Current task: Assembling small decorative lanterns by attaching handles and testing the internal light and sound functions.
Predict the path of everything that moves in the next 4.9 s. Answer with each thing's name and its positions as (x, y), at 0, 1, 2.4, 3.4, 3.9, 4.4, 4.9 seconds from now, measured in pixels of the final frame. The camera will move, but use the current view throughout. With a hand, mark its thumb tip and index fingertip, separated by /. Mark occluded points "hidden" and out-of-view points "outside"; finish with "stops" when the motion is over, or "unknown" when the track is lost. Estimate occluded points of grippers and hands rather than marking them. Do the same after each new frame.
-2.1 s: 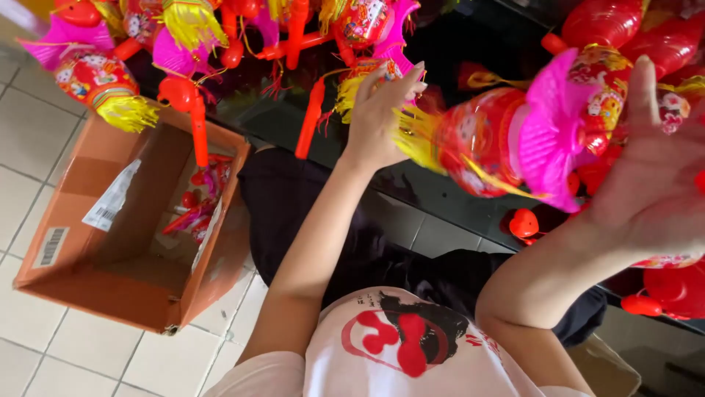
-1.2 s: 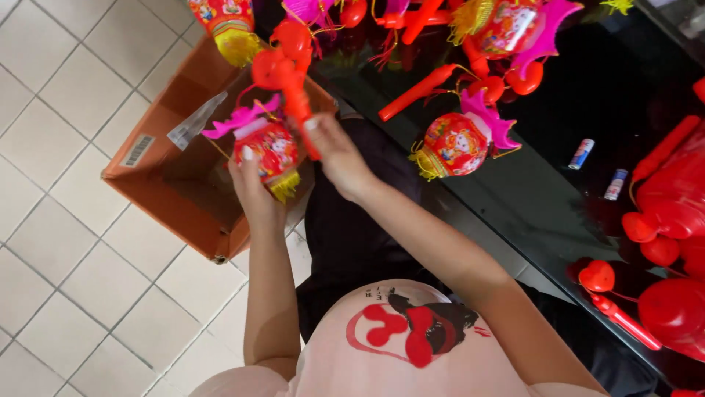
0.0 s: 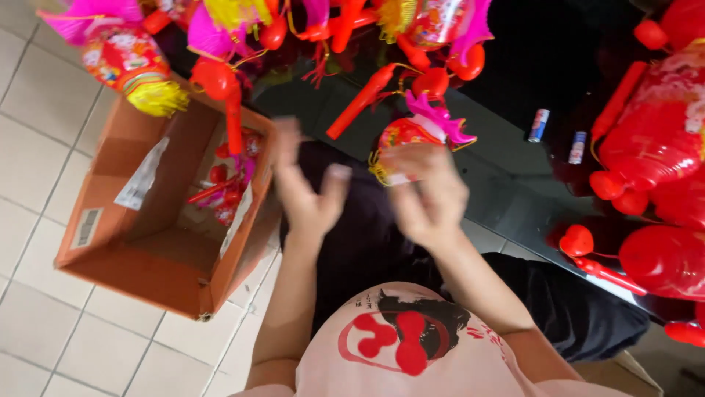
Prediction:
small red lantern with pink roof: (412, 139) (471, 142) (663, 167) (700, 160) (696, 203) (581, 220) (614, 240)
red plastic lantern handle: (360, 101) (587, 156) outside outside hidden hidden hidden
left hand: (345, 166)/(292, 129) (437, 172)/(494, 122) (653, 214)/(659, 144) (652, 242)/(664, 210) (587, 173)/(595, 126) (589, 143)/(618, 95) (662, 174)/(659, 169)
right hand: (391, 181)/(385, 164) (549, 170)/(555, 158) (684, 214)/(670, 137) outside outside (621, 188)/(614, 150) (663, 187)/(654, 138)

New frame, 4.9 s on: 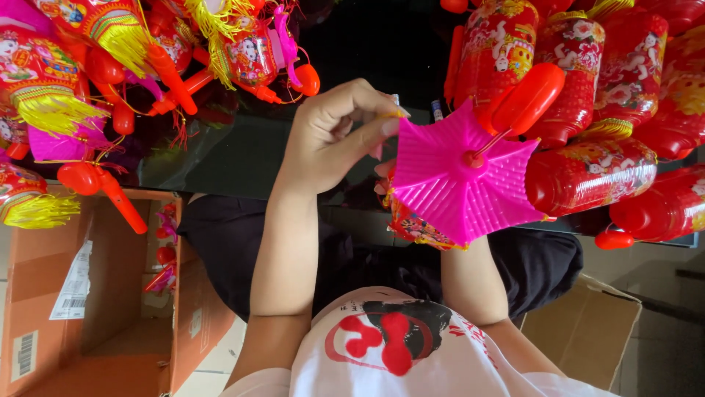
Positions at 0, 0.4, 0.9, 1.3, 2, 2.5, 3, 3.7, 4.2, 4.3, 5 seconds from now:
small red lantern with pink roof: (452, 187) (439, 163) (386, 109) (377, 105) (395, 123) (428, 110) (438, 97) (440, 96) (443, 83) (445, 83) (380, 108)
red plastic lantern handle: hidden hidden (475, 118) (472, 137) (509, 125) (487, 121) (497, 112) (505, 111) (502, 108) (497, 110) (426, 134)
left hand: (394, 127)/(395, 123) (360, 131)/(367, 122) (421, 179)/(339, 83) (400, 149)/(334, 79) (393, 178)/(373, 96) (412, 166)/(388, 79) (401, 163)/(394, 185) (400, 153)/(400, 157) (420, 161)/(404, 148) (420, 152)/(424, 147) (379, 125)/(358, 92)
right hand: (475, 127)/(455, 89) (469, 123)/(449, 85) (447, 122)/(439, 87) (438, 141)/(443, 135) (451, 125)/(455, 104) (436, 162)/(439, 112) (451, 141)/(445, 118) (457, 142)/(445, 119) (444, 128)/(446, 109) (438, 122)/(447, 98) (407, 140)/(425, 93)

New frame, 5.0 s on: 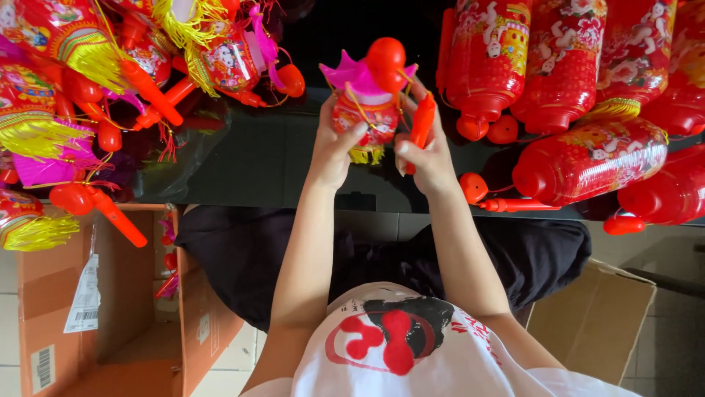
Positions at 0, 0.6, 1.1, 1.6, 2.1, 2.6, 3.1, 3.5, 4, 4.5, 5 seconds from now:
small red lantern with pink roof: (365, 110) (355, 114) (362, 122) (349, 117) (367, 139) (332, 127) (299, 132) stops
red plastic lantern handle: (420, 130) (426, 127) (416, 127) (412, 126) (490, 33) (412, 69) (390, 105) (393, 127) (379, 118) stops
left hand: (370, 124)/(347, 89) (346, 126)/(344, 98) (333, 120)/(344, 96) (363, 134)/(335, 97) (356, 159)/(355, 113) (323, 134)/(321, 121) (356, 160)/(332, 129) (380, 113)/(390, 93) (361, 98)/(378, 86) (360, 102)/(373, 89) (362, 102)/(371, 88)
right hand: (399, 138)/(416, 86) (441, 124)/(406, 118) (435, 119)/(398, 115) (411, 132)/(400, 109) (470, 43)/(497, 17) (421, 91)/(430, 70) (403, 108)/(387, 101) (404, 134)/(387, 134) (394, 143)/(383, 168) (402, 148)/(388, 169) (401, 145)/(390, 149)

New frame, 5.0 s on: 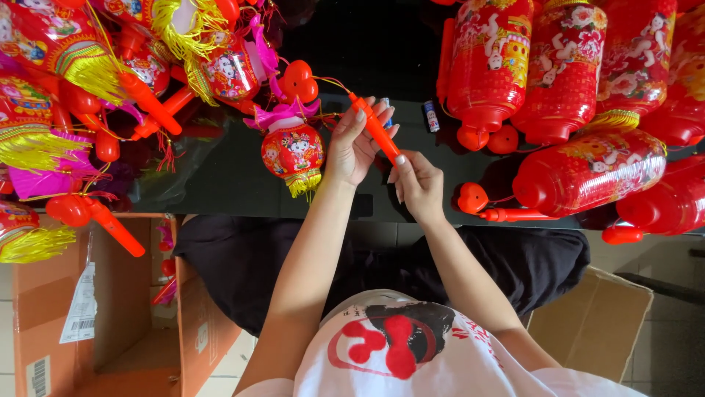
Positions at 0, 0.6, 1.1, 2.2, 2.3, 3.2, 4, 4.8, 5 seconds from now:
red plastic lantern handle: (376, 130) (385, 134) (384, 134) (373, 143) (381, 137) (350, 120) (375, 129) (373, 132) (371, 134)
blue and white AA battery: (386, 110) (386, 110) (386, 110) (386, 110) (386, 110) (386, 110) (418, 88) hidden hidden
left hand: (362, 113)/(370, 98) (367, 113)/(373, 99) (364, 110)/(372, 97) (346, 104)/(361, 93) (346, 104)/(360, 98) (338, 111)/(343, 111) (361, 111)/(369, 120) stops
right hand: (401, 156)/(390, 159) (397, 161)/(406, 140) (396, 160)/(406, 142) (387, 163)/(396, 150) (395, 159)/(402, 150) (374, 115)/(396, 93) (413, 102)/(434, 65) (425, 97)/(427, 84) (415, 115)/(427, 97)

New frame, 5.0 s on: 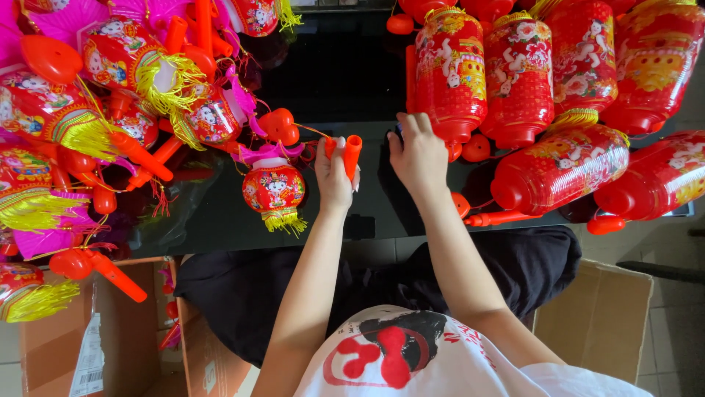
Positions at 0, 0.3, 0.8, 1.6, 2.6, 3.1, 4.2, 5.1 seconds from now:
red plastic lantern handle: (350, 158) (353, 159) (353, 160) (358, 160) (358, 189) (347, 184) (382, 146) (374, 139)
blue and white AA battery: (399, 130) (389, 132) (401, 120) (383, 133) (406, 140) (375, 182) (399, 123) hidden
left hand: (339, 139)/(348, 148) (341, 140)/(349, 149) (343, 140)/(351, 149) (348, 143)/(354, 154) (362, 158)/(352, 173) (349, 150)/(344, 168) (326, 124)/(350, 128) (359, 114)/(355, 103)
right hand: (390, 135)/(399, 118) (391, 135)/(389, 118) (414, 111)/(413, 91) (390, 126)/(391, 105) (399, 142)/(416, 126) (367, 189)/(377, 160) (376, 156)/(367, 143) (379, 154)/(386, 139)

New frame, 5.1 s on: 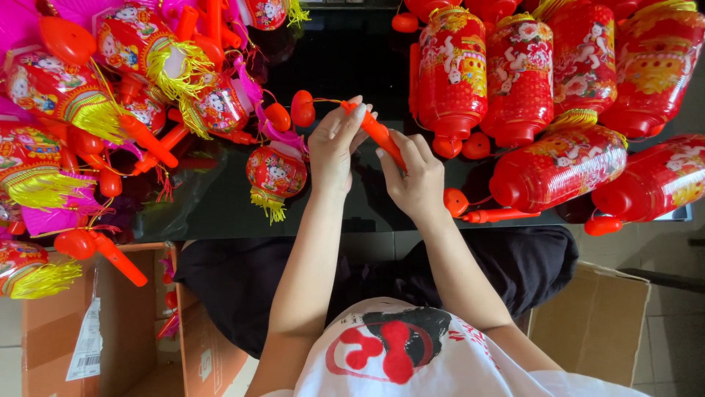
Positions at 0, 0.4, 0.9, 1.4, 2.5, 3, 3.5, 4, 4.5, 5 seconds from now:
small red lantern with pink roof: (277, 169) (277, 169) (277, 169) (277, 169) (321, 145) (364, 111) (360, 141) (352, 135) (348, 125) (340, 128)
red plastic lantern handle: (377, 133) (377, 134) (379, 134) (380, 130) (400, 137) (439, 105) (425, 125) (432, 99) (434, 92) (436, 95)
left hand: (363, 108)/(360, 98) (367, 115)/(367, 99) (366, 115)/(367, 97) (361, 108)/(363, 91) (355, 146)/(337, 109) (393, 183)/(322, 96) (362, 159)/(340, 108) (365, 164)/(358, 125) (337, 144)/(357, 106) (313, 142)/(342, 107)
right hand: (381, 149)/(389, 134) (393, 146)/(384, 147) (387, 147)/(385, 135) (372, 148)/(394, 118) (411, 137)/(383, 140) (470, 105)/(406, 137) (452, 121)/(396, 148) (458, 97)/(417, 144) stops

